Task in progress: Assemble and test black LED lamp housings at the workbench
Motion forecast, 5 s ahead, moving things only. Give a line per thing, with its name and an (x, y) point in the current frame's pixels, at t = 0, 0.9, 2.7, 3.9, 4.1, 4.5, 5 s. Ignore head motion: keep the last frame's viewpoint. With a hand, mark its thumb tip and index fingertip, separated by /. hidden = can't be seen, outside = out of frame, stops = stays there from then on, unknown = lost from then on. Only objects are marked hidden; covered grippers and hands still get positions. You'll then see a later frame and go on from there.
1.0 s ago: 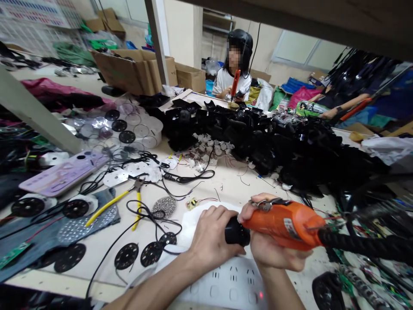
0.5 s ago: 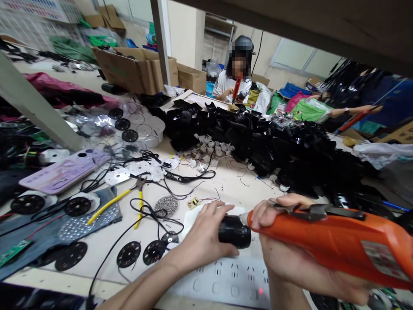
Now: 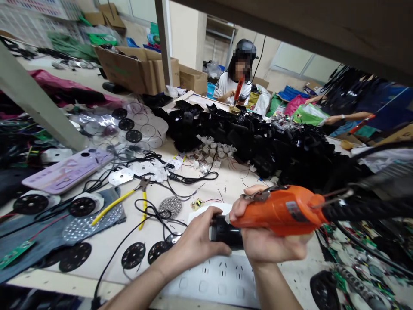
orange electric screwdriver: (279, 212) (292, 221) (348, 217) stops
black lamp housing body: (236, 233) (227, 233) (249, 242) stops
black curved housing cover: (235, 229) (226, 230) (248, 233) stops
black power cord with plug: (147, 215) (147, 215) (147, 215) (180, 226) (182, 235) (183, 258) (186, 256)
right hand: (305, 225)/(254, 195) (317, 241)/(258, 200) (267, 219)/(275, 210) (215, 215)/(211, 210) (191, 233)/(191, 208) (205, 238)/(190, 237) (192, 246)/(193, 234)

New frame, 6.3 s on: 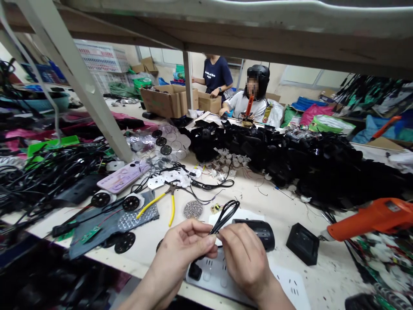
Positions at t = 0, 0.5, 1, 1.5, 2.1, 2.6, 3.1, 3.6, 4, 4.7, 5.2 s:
black lamp housing body: (258, 236) (258, 236) (258, 236) (258, 236) (258, 236) (258, 236) (258, 236) (258, 236) (266, 252) (274, 242) (279, 239)
black curved housing cover: (257, 230) (257, 230) (257, 230) (257, 230) (257, 230) (257, 230) (257, 230) (257, 230) (268, 248) (275, 237) (279, 234)
black power cord with plug: (217, 227) (217, 231) (215, 228) (215, 227) (224, 231) (226, 233) (221, 219) (237, 224) (254, 229) (301, 293) outside
left hand: (218, 235)/(210, 230) (220, 230)/(216, 227) (209, 227)/(211, 223) (212, 225)/(211, 222) (222, 238)/(217, 234) (219, 237)/(218, 234) (223, 221)/(219, 217) (229, 228)/(227, 218) (243, 224)/(241, 208) (257, 276)/(255, 218) (266, 235)/(256, 227)
right hand: (226, 240)/(217, 237) (222, 229)/(221, 237) (225, 226)/(223, 228) (227, 229)/(219, 226) (218, 237)/(216, 247) (217, 238)/(214, 253) (222, 224)/(220, 236) (226, 231)/(225, 238) (250, 233)/(247, 222) (328, 298)/(310, 280) (316, 304)/(291, 285)

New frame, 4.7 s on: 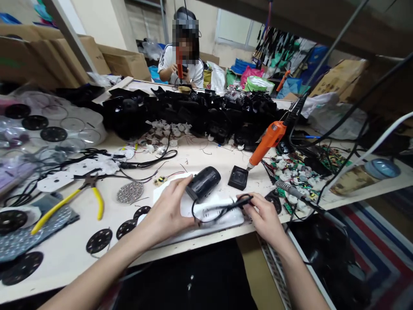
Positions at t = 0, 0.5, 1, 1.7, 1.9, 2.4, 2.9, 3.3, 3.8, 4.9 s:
black lamp housing body: (203, 185) (208, 180) (211, 180) (200, 186) (190, 190) (181, 192) (172, 192) (174, 194) stops
black curved housing cover: (203, 181) (208, 178) (208, 179) (201, 184) (197, 188) (199, 185) (223, 165) (218, 169) (221, 166) (221, 166)
black power cord with plug: (225, 209) (228, 237) (233, 235) (234, 229) stops
left hand: (199, 216)/(193, 175) (201, 184)/(196, 182) (212, 176)/(202, 170) (201, 172)/(202, 174) (186, 175)/(201, 182) (182, 179)/(196, 186) (173, 181)/(192, 187) (175, 182)/(190, 186) (177, 184)/(192, 188) (179, 183)/(194, 187)
right hand: (248, 204)/(237, 200) (242, 212)/(225, 209) (234, 213)/(223, 208) (195, 210)/(206, 162) (196, 209)/(200, 167) (200, 203)/(202, 162) (216, 172)/(222, 150) (218, 168)/(214, 163) (204, 184)/(193, 185) (205, 188)/(200, 195)

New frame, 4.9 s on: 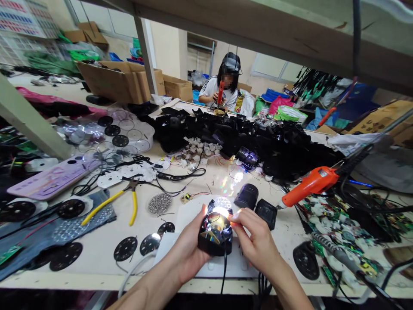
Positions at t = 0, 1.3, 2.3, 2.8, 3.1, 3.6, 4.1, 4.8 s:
orange electric screwdriver: (308, 186) (308, 186) (308, 186) (308, 186) (308, 186) (308, 186) (307, 187) (314, 177)
black lamp housing body: (216, 229) (218, 226) (220, 210) (220, 201) (218, 207) (198, 242) (185, 244) (208, 210)
white motor with black pattern disc: (219, 214) (217, 220) (222, 202) (222, 195) (220, 199) (201, 225) (188, 227) (211, 201)
left hand: (209, 207)/(223, 215) (212, 232)/(220, 213) (214, 192)/(225, 193) (213, 189)/(220, 182) (211, 190)/(223, 193) (188, 226)/(205, 235) (178, 225)/(189, 234) (207, 194)/(210, 200)
right hand: (236, 222)/(230, 228) (237, 234)/(237, 244) (238, 217)/(238, 224) (238, 212)/(234, 212) (235, 214)/(231, 214) (303, 305)/(295, 303) (278, 203)/(282, 202) (271, 195)/(270, 199)

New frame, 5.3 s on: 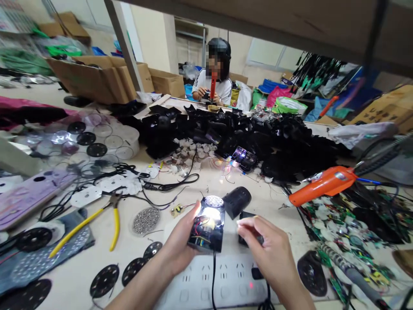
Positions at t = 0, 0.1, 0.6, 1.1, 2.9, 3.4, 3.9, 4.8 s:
orange electric screwdriver: (323, 185) (323, 185) (323, 185) (323, 185) (323, 185) (323, 185) (349, 195) (385, 249)
black lamp housing body: (208, 225) (209, 226) (214, 231) (215, 233) (209, 223) (224, 226) (217, 227) (217, 227)
black power cord with plug: (266, 301) (266, 301) (266, 301) outside (256, 288) stops
white motor with black pattern disc: (210, 213) (213, 214) (218, 218) (219, 220) (255, 226) (261, 234) stops
left hand: (203, 204)/(213, 215) (204, 203)/(216, 216) (209, 209)/(219, 219) (212, 211)/(222, 220) (211, 203)/(211, 206) (234, 219)/(229, 201) (257, 254)/(258, 226) (259, 255)/(254, 231)
right hand: (248, 226)/(242, 229) (235, 225)/(231, 229) (279, 252)/(268, 252) (267, 277)/(258, 270) (268, 237)/(263, 237) (283, 246)/(280, 245) (301, 192)/(323, 185) (389, 244)/(311, 205)

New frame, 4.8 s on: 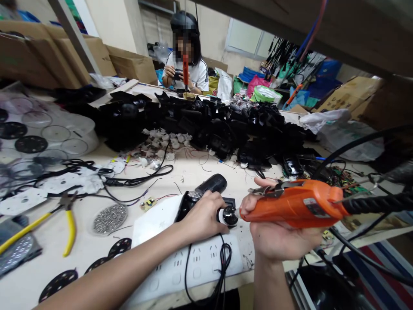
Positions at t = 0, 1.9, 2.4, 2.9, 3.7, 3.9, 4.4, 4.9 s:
orange electric screwdriver: (294, 205) (280, 196) (281, 196) (282, 195) (276, 195) (277, 192) (279, 193) (282, 193)
yellow-handled cutting pliers: (57, 216) (57, 216) (57, 216) (73, 216) outside (91, 270) (182, 208) (208, 218)
left hand: (230, 234)/(226, 213) (241, 234)/(227, 212) (100, 194)/(83, 200) (78, 215)/(74, 223) (6, 206)/(47, 200) (71, 245)/(131, 230) (171, 233)/(174, 210) (191, 236)/(210, 205)

